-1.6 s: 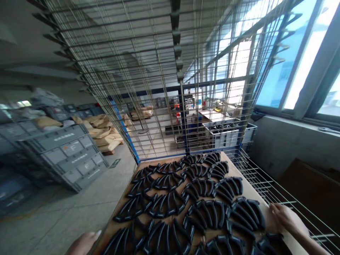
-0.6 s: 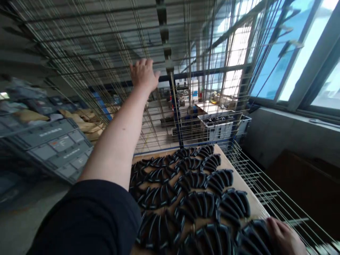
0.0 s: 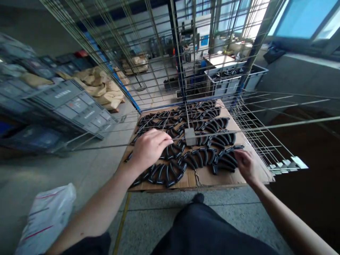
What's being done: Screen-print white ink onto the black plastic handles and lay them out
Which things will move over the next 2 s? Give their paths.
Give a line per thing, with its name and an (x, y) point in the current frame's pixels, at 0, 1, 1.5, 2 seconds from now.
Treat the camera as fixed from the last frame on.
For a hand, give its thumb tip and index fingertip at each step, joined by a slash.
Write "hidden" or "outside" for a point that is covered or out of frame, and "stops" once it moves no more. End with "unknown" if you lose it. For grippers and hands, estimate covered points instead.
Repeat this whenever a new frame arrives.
hinged wire rack shelf: (187, 120) (203, 126) (249, 116) (297, 107)
plain brown cardboard sheet: hidden (327, 177) (327, 177) (322, 171)
left hand: (172, 139)/(169, 141) (206, 158)/(202, 161) unknown
right hand: (235, 156)/(231, 154) (291, 191)/(284, 188) outside outside

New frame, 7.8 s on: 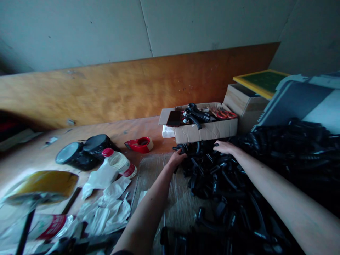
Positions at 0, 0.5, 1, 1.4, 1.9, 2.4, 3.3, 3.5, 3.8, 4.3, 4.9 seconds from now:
bunch of black plastic handles: (201, 161) (198, 180) (216, 238) (209, 225) (209, 225) (209, 225) hidden hidden hidden hidden hidden
bunch of black plastic handles: hidden hidden (203, 156) (203, 156) (203, 156) (205, 151) (197, 212) (199, 231) outside outside outside
crumpled white paper scrap: (142, 198) (142, 198) (142, 198) (151, 207) hidden hidden hidden hidden hidden hidden hidden
left hand: (187, 156)/(187, 154) (185, 191)/(186, 185) outside (151, 208)/(147, 191) (157, 170)/(155, 162) (201, 148)/(197, 146) (187, 223)/(189, 209) outside/(187, 237) outside unknown
right hand: (214, 148)/(214, 145) (222, 181)/(219, 177) outside (205, 149)/(206, 146) (213, 143)/(218, 141) (208, 147)/(213, 143) (202, 205)/(211, 200) (206, 242)/(218, 234) outside outside unknown

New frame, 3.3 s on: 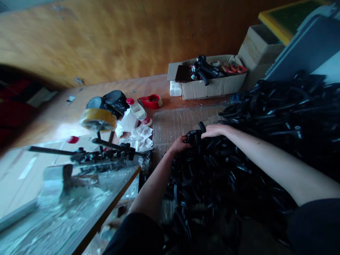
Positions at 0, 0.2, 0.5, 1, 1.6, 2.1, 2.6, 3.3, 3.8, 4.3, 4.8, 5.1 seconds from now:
bunch of black plastic handles: (198, 144) (198, 151) (195, 164) (186, 185) (186, 185) (186, 185) (186, 185) hidden hidden hidden hidden hidden
metal-framed printing screen: (64, 212) (64, 212) (64, 212) (64, 212) (64, 212) (64, 212) (64, 212) (64, 212) outside (113, 228) (107, 233) (104, 235)
small ink-covered squeegee: (56, 181) (56, 181) (56, 181) (56, 181) (56, 181) (56, 181) (56, 181) (56, 181) (56, 181) (78, 221) outside outside
black plastic handle: hidden hidden hidden hidden hidden hidden (198, 216) (100, 230) hidden hidden hidden hidden
left hand: (191, 147)/(192, 142) (189, 159)/(190, 153) (188, 180)/(187, 172) (172, 250)/(173, 226) outside outside (152, 248)/(158, 228) (12, 254)/(35, 239) outside (74, 239)/(85, 219) stops
right hand: (202, 137)/(208, 136) (202, 150)/(210, 150) (205, 173)/(208, 169) (225, 203)/(212, 186) (227, 235)/(218, 214) (213, 214)/(215, 207) (193, 231)/(195, 208) (96, 238)/(96, 228) (105, 246)/(109, 239) (80, 223)/(81, 214) (80, 247)/(83, 244) outside

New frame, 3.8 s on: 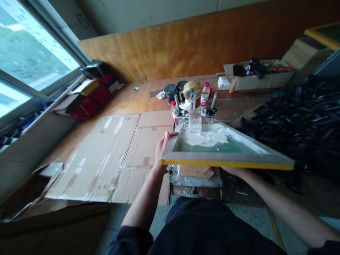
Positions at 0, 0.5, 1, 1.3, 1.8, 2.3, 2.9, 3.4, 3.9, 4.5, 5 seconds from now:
metal-framed printing screen: (215, 144) (204, 159) (203, 159) (203, 159) (204, 159) (219, 124) (216, 125) (216, 125) (207, 160) (203, 159) (204, 159)
small ink-covered squeegee: (195, 123) (195, 143) (193, 160) (201, 166) (198, 151) (195, 111) (195, 111) (195, 111) (195, 111) (200, 165) (196, 148)
black plastic handle: hidden hidden hidden hidden hidden (199, 158) (158, 159) (159, 168) stops
left hand: (169, 134)/(178, 136) (182, 160)/(179, 154) (181, 160)/(180, 155) (182, 160)/(180, 155) (181, 159)/(178, 153) (165, 129)/(175, 127) (165, 164)/(166, 167) (165, 133)/(171, 137) (177, 157)/(178, 152) (181, 162)/(179, 157) (181, 161)/(179, 155)
right hand: (216, 156)/(212, 157) (194, 145)/(193, 141) (196, 157)/(195, 158) (204, 165)/(202, 168) (196, 154)/(192, 150) (209, 148)/(214, 148) (228, 155)/(223, 156) (205, 157)/(198, 155) (224, 134)/(223, 132) (202, 164)/(201, 166) (195, 152)/(192, 147)

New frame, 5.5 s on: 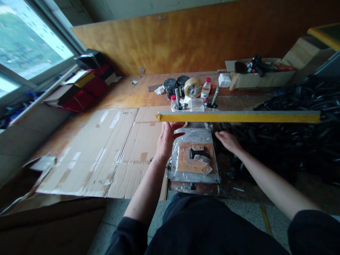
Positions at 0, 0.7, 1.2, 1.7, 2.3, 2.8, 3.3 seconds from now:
metal-framed printing screen: (223, 117) (221, 120) (221, 120) (207, 153) (202, 154) (203, 154) (222, 115)
small ink-covered squeegee: (197, 105) (197, 105) (197, 105) (197, 105) (198, 161) (198, 152) (195, 105)
black plastic handle: (199, 153) (178, 159) (150, 167) stops
black plastic handle: hidden (252, 135) (202, 154) hidden hidden hidden (144, 170)
right hand: (210, 140)/(214, 144) (246, 135)/(250, 131) (206, 152)/(200, 149) (220, 137)/(218, 133) (203, 159)/(199, 162) (197, 153)/(192, 149) (214, 138)/(216, 140)

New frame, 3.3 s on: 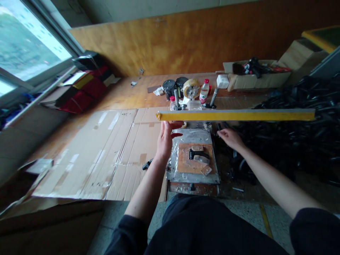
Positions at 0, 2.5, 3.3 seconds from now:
metal-framed printing screen: (220, 115) (204, 155) (201, 154)
small ink-covered squeegee: (194, 106) (194, 106) (192, 156)
left hand: (165, 123)/(173, 120) (176, 148)/(178, 146) (179, 154)/(178, 150)

